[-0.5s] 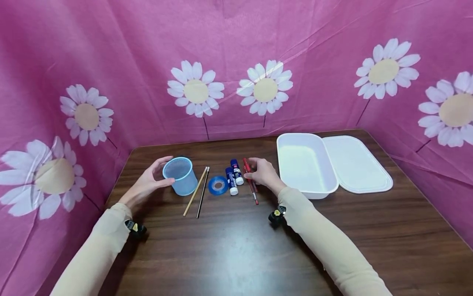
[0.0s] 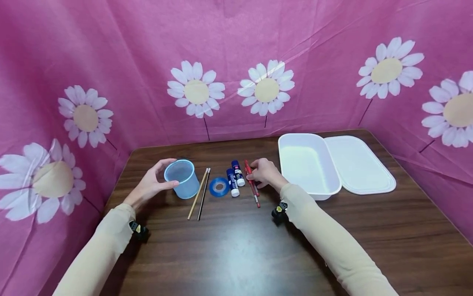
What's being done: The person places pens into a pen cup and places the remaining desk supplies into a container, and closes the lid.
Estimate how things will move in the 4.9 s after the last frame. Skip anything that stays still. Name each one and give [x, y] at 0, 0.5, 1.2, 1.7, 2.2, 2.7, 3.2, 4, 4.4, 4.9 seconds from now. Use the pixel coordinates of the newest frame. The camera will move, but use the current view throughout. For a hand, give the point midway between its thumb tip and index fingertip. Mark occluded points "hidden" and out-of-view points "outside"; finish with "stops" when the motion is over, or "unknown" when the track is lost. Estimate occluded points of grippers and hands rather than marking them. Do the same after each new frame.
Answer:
red pen: [251, 177] [251, 176] [241, 171] [218, 167] [190, 157] [185, 157] [183, 165] stops
right hand: [253, 174] [252, 176] [241, 161] [214, 152] [196, 138] [190, 138] [188, 149] [183, 154] stops

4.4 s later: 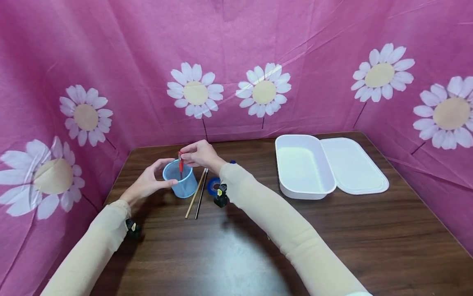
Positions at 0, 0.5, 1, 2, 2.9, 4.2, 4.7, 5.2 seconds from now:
red pen: [251, 196] [251, 196] [251, 196] [253, 192] [251, 186] [190, 159] [186, 162] [188, 167]
right hand: [182, 155] [185, 154] [215, 154] [251, 175] [245, 170] [200, 142] [190, 146] [189, 156]

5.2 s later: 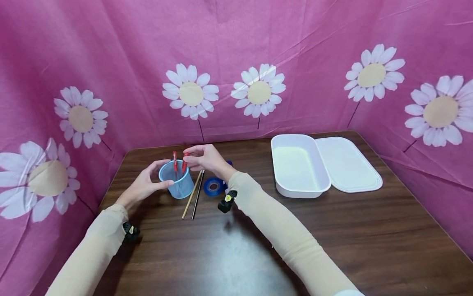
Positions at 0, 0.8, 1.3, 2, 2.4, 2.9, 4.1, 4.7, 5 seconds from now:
black pencil: [199, 194] [199, 194] [199, 194] [198, 194] [208, 195] [210, 194] [200, 197] [196, 192] [188, 183]
blue glue stick: [232, 172] [232, 172] [232, 172] [232, 172] [238, 167] [258, 162] stops
right hand: [185, 156] [191, 157] [201, 161] [205, 172] [207, 175] [206, 176] [203, 172] [196, 164] [191, 153]

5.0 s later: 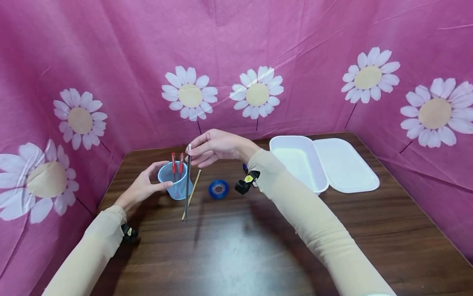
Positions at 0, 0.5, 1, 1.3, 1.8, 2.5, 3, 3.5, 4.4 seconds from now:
black pencil: [188, 183] [181, 163] [185, 156] [188, 158] [186, 164] [180, 163] stops
right hand: [190, 154] [194, 134] [198, 133] [196, 140] [193, 146] [195, 149] [201, 166] [201, 172] [201, 180]

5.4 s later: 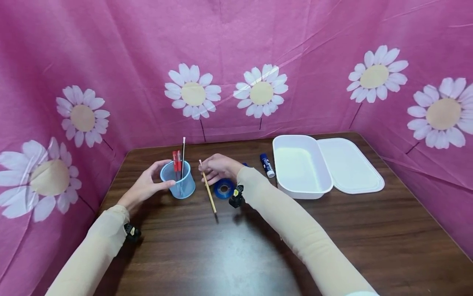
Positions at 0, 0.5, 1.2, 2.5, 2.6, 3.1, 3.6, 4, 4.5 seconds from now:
yellow pencil: [208, 187] [201, 194] [196, 185] [195, 153] [194, 155] [189, 163] [186, 160] stops
left hand: [175, 172] [175, 172] [174, 173] [175, 173] [175, 173] [175, 172] [175, 172] [175, 172] [190, 159]
right hand: [202, 170] [199, 172] [199, 158] [201, 134] [200, 136] [194, 148] [196, 150] [201, 150] [231, 138]

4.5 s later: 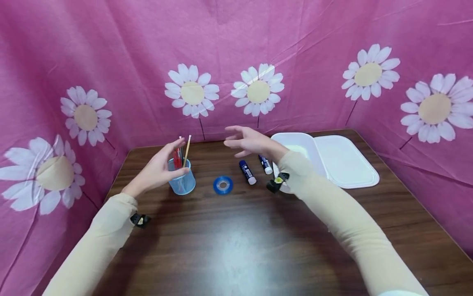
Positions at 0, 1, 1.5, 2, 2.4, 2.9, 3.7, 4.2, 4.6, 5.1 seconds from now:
blue tape roll: [223, 185] [223, 185] [225, 186] [224, 186] [224, 186] [225, 185] [245, 183] [269, 169] [283, 156] [296, 146]
left hand: [189, 156] [226, 181] [230, 185] [230, 185] [230, 186] [230, 187] [249, 176] [273, 161] [286, 147] [296, 140]
right hand: [228, 135] [331, 163] [330, 169] stops

